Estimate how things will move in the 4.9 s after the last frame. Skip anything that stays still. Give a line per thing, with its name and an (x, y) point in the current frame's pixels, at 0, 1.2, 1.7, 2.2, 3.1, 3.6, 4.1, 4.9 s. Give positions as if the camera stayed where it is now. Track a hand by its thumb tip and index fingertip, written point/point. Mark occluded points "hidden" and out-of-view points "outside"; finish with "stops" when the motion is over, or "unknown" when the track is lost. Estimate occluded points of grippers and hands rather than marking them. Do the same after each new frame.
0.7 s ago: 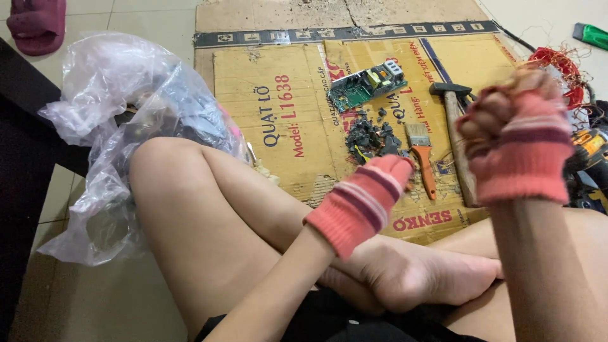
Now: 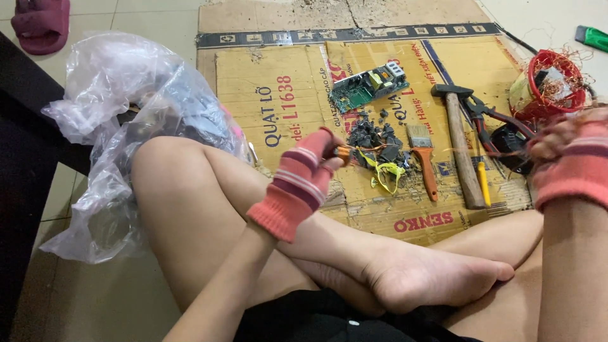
small copper-wound transformer bobbin: (344, 153) (364, 164) (374, 180) (375, 188) (404, 194) (357, 174) (346, 147) (386, 184)
bundle of copper wire: (556, 133) (404, 174) (402, 175) (455, 146) (435, 165) (457, 164) (393, 199) (422, 158)
left hand: (335, 162)/(343, 146) (361, 165)/(370, 155) (371, 183)/(372, 165) (368, 195)/(378, 181) (389, 198)/(406, 176) (361, 178)/(368, 160) (347, 157)/(351, 136) (383, 190)/(390, 172)
right hand: (595, 117)/(561, 118) (379, 184)/(384, 190) (392, 186)/(392, 173) (452, 144)/(439, 165) (441, 150)/(444, 147) (474, 124)/(479, 134) (390, 173)/(375, 191) (442, 145)/(438, 143)

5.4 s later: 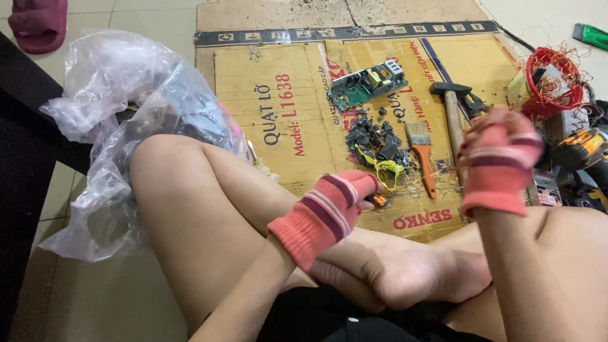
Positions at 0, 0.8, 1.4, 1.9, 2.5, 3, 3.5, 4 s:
small copper-wound transformer bobbin: (378, 200) (368, 192) (404, 220) hidden hidden hidden hidden hidden
bundle of copper wire: (480, 128) (427, 133) (434, 142) (565, 87) (413, 165) (400, 159) (388, 169) (411, 172)
left hand: (372, 193)/(381, 181) (362, 193)/(368, 186) (362, 201)/(367, 167) (364, 183)/(374, 182) (383, 159)/(397, 152) (393, 160)/(400, 144) (407, 187)/(419, 151) (400, 158)/(394, 150)
right hand: (483, 117)/(479, 120) (429, 99)/(418, 123) (405, 144)/(407, 134) (525, 72)/(531, 71) (399, 175)/(394, 161) (373, 199)/(383, 132) (376, 189)/(368, 156) (392, 178)/(400, 143)

